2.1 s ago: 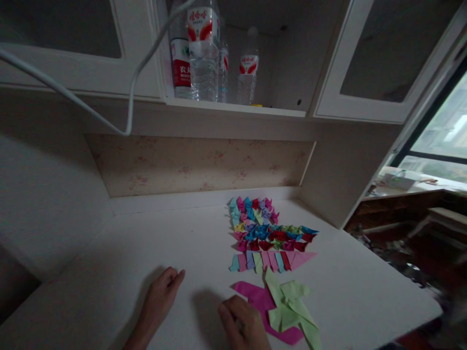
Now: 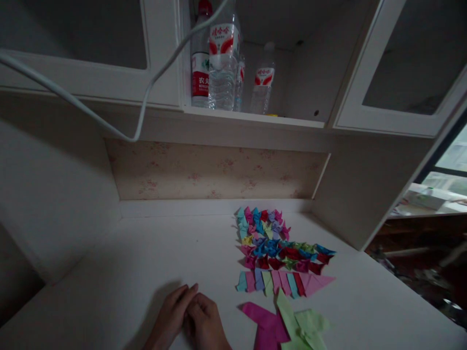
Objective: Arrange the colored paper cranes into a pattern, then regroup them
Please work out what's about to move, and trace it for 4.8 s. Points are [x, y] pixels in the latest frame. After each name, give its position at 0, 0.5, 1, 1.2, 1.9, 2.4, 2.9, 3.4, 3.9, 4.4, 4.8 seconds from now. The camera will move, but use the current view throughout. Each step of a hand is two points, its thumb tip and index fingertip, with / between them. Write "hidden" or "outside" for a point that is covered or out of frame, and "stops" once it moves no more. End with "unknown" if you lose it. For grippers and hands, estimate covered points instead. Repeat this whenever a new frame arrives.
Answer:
right hand: [186, 298]/[187, 315] [185, 297]/[184, 316] [186, 297]/[179, 324] [188, 296]/[174, 327] [186, 298]/[175, 330] [186, 301]/[177, 329] stops

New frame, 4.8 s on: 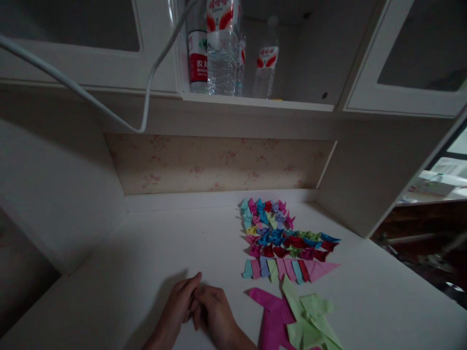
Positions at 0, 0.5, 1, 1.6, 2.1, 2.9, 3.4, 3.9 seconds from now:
large magenta origami figure: [275, 315] [275, 315] [275, 315] [275, 315] [275, 315] [275, 315] [280, 316] [266, 338]
large light green origami figure: [309, 318] [309, 318] [309, 318] [309, 318] [309, 318] [309, 318] [324, 327] outside
left hand: [203, 275]/[197, 302] [204, 277]/[199, 298] [204, 277]/[199, 298] [204, 278]/[198, 301] [205, 281]/[199, 300] [211, 283]/[201, 299] outside outside
right hand: [198, 290]/[191, 314] [198, 292]/[189, 317] [198, 289]/[188, 318] [196, 293]/[189, 318] [197, 291]/[190, 315] [197, 334]/[192, 347] outside outside

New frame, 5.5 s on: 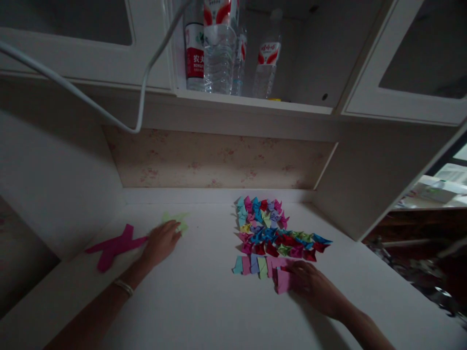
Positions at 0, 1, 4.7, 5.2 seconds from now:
bunch of flat folded colored papers: [269, 269] [264, 297] hidden hidden
left hand: [181, 233]/[184, 228] [246, 299]/[257, 291] unknown
right hand: [293, 285]/[285, 267] [282, 305]/[274, 281] [184, 268]/[185, 267] [185, 272]/[184, 269]

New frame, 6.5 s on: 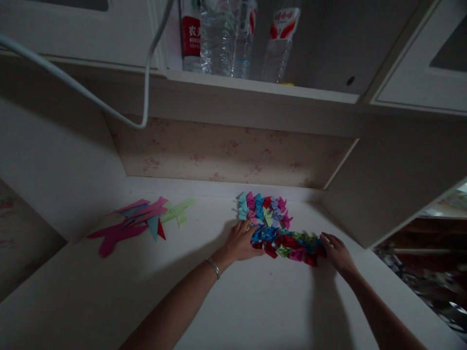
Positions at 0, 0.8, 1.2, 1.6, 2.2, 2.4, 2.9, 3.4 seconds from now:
bunch of pink, blue and red paper cranes: [258, 238] [256, 241] [260, 241] [264, 243] [266, 252] [264, 254] [239, 251] [216, 247]
bunch of red and green paper cranes: [280, 248] [280, 247] [277, 248] [277, 248] [279, 257] [280, 260] [277, 260] [273, 257]
dark red paper crane: hidden hidden hidden hidden hidden hidden [331, 295] [299, 271]
left hand: [264, 256]/[260, 228] [258, 261]/[258, 241] [269, 266]/[265, 233] [272, 262]/[271, 243] [274, 268]/[270, 255] [273, 268]/[266, 259] [246, 267]/[246, 257] [229, 258]/[225, 255]

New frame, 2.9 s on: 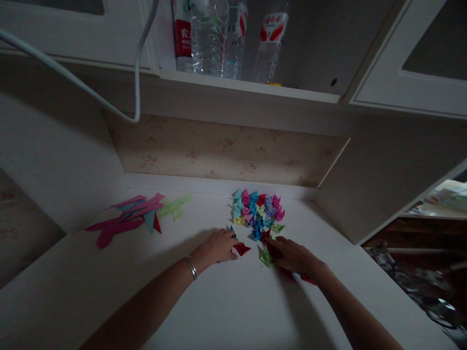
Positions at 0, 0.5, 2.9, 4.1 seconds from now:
bunch of pink, blue and red paper cranes: [230, 243] [211, 239] [136, 204] [136, 204]
bunch of red and green paper cranes: [268, 253] [264, 250] hidden [255, 246]
dark red paper crane: [308, 278] [296, 260] stops
dark red paper crane: hidden [289, 269] [301, 272] [301, 272]
left hand: [237, 258]/[237, 250] [221, 250]/[218, 248] [189, 279]/[195, 275] [137, 221]/[145, 218]
right hand: [279, 261]/[266, 239] [271, 250]/[260, 232] unknown

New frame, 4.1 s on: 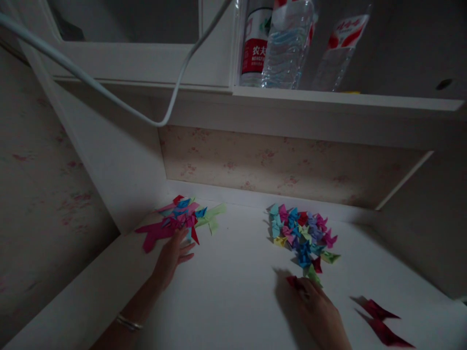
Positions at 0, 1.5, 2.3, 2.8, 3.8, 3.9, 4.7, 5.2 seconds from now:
bunch of red and green paper cranes: [308, 279] [290, 276] [193, 207] stops
bunch of blue paper cranes: [305, 253] [305, 253] [305, 253] [305, 246] [286, 248] [277, 245] [188, 226] [184, 235]
yellow paper crane: [280, 241] [280, 241] [280, 241] [280, 241] [272, 242] [268, 238] [266, 244] [266, 244]
left hand: [184, 231]/[188, 228] [211, 287]/[214, 300] [211, 287]/[214, 300] stops
right hand: [295, 288]/[293, 284] [292, 277]/[289, 279] [212, 221]/[210, 213] [282, 250]/[288, 235] [279, 244]/[277, 241] [272, 242]/[270, 239] [192, 243]/[190, 224] [234, 285]/[227, 283]

